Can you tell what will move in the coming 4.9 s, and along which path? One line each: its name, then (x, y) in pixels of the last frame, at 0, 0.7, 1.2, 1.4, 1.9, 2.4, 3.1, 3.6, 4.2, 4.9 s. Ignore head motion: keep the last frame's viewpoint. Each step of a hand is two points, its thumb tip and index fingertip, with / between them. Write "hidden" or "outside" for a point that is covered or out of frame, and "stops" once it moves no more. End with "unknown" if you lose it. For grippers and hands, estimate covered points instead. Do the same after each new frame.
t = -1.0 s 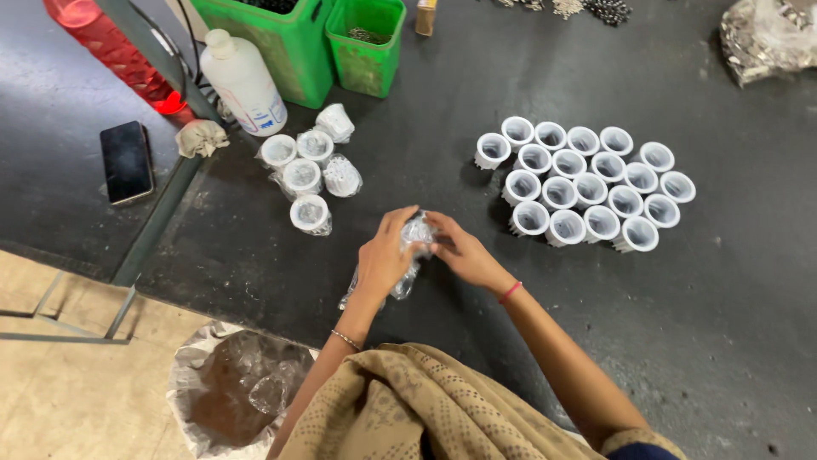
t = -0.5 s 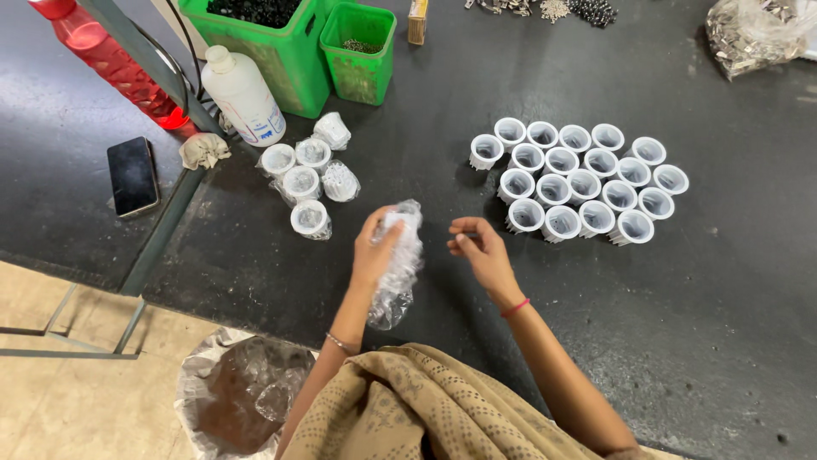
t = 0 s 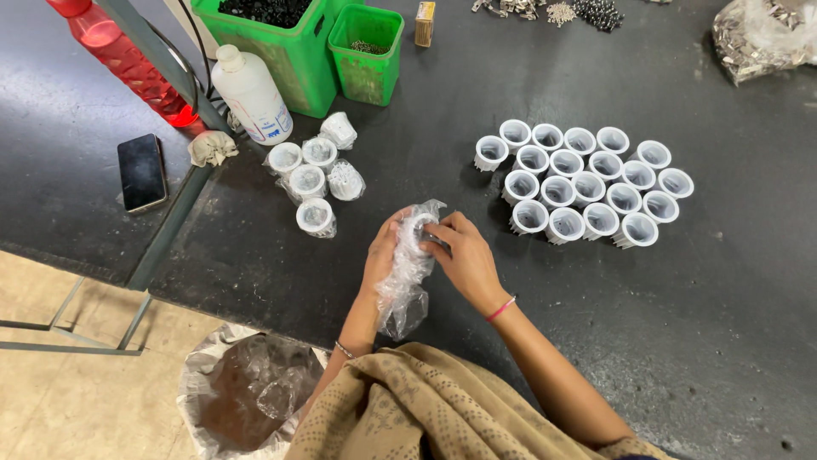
white plastic cup-shaped housing: (420, 231) (398, 226) (412, 230) (416, 235) (421, 226) (403, 223) (459, 199) (482, 179) stops
white plastic cup-shaped housing: (345, 181) (345, 181) (345, 181) (345, 181) (345, 181) (345, 181) (345, 181) (345, 181) (388, 219) (417, 229)
crumpled clear plastic wrap: (403, 284) (392, 262) (394, 272) (399, 270) (408, 261) (396, 259) (364, 268) (396, 269) (383, 279) (399, 284)
left hand: (393, 224)/(412, 213) (409, 241)/(407, 232) (383, 222)/(400, 212) (391, 222)/(405, 216) (395, 224)/(411, 217) (375, 217)/(388, 208) (336, 228)/(336, 243) (391, 258)/(388, 249) (396, 239)/(369, 209) (401, 235)/(413, 214)
right hand: (424, 246)/(427, 229) (466, 214)/(461, 217) (444, 228)/(443, 209) (459, 206)/(451, 199) (446, 229)/(449, 219) (463, 233)/(449, 228) (462, 204)/(461, 199) (376, 197)/(363, 176) (412, 233)/(385, 206) (440, 240)/(440, 228)

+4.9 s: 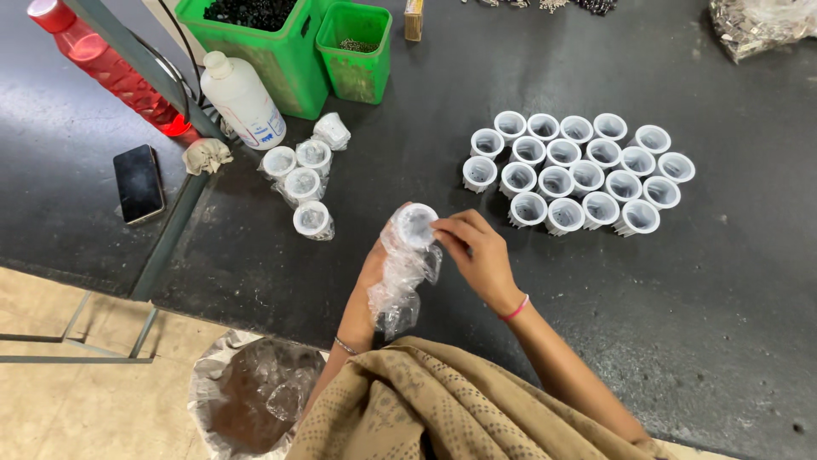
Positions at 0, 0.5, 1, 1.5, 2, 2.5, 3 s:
white plastic cup-shaped housing: (415, 227) (427, 239) (409, 232) (413, 225) (411, 223) (430, 224) (420, 225)
crumpled clear plastic wrap: (400, 284) (402, 285) (401, 270) (403, 266) (398, 267) (411, 268) (413, 263)
left hand: (399, 234)/(411, 212) (416, 243)/(419, 225) (395, 241)/(391, 218) (395, 233)/(400, 216) (390, 226)/(399, 216) (405, 227)/(412, 212) (400, 224)/(405, 218)
right hand: (438, 238)/(437, 226) (439, 242)/(441, 239) (474, 199)/(476, 196) (448, 226)/(453, 204) (458, 220)/(455, 218) (466, 219)/(453, 208) (437, 236)/(440, 221)

